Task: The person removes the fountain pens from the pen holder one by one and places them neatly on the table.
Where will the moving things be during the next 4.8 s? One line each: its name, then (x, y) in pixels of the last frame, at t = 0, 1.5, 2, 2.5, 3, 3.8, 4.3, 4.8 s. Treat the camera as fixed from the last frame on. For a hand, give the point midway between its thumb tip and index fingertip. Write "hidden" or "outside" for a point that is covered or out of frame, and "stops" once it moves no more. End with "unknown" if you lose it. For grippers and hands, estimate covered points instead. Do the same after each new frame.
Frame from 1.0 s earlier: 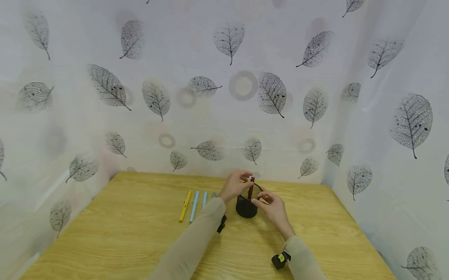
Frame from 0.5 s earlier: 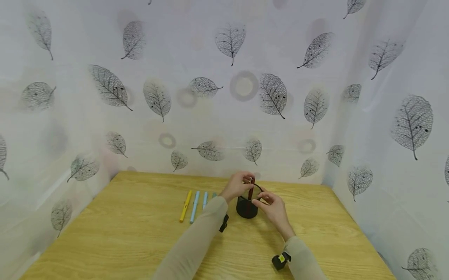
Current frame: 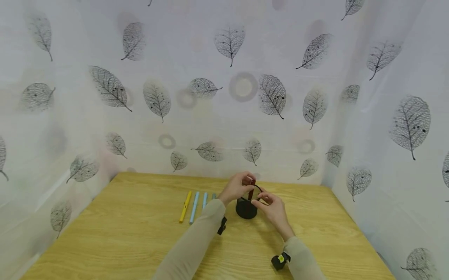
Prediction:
dark red fountain pen: (250, 192) (246, 184) (241, 178) (232, 179) (222, 184) (208, 194) (197, 198) (187, 197)
left hand: (255, 183) (246, 170) (241, 163) (232, 163) (223, 170) (210, 181) (202, 184) (192, 183)

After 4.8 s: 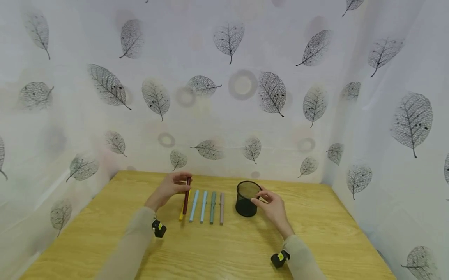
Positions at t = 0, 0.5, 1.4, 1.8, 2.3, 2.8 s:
dark red fountain pen: (187, 196) (183, 197) (177, 204) stops
left hand: (191, 182) (187, 183) (180, 191) (183, 194) stops

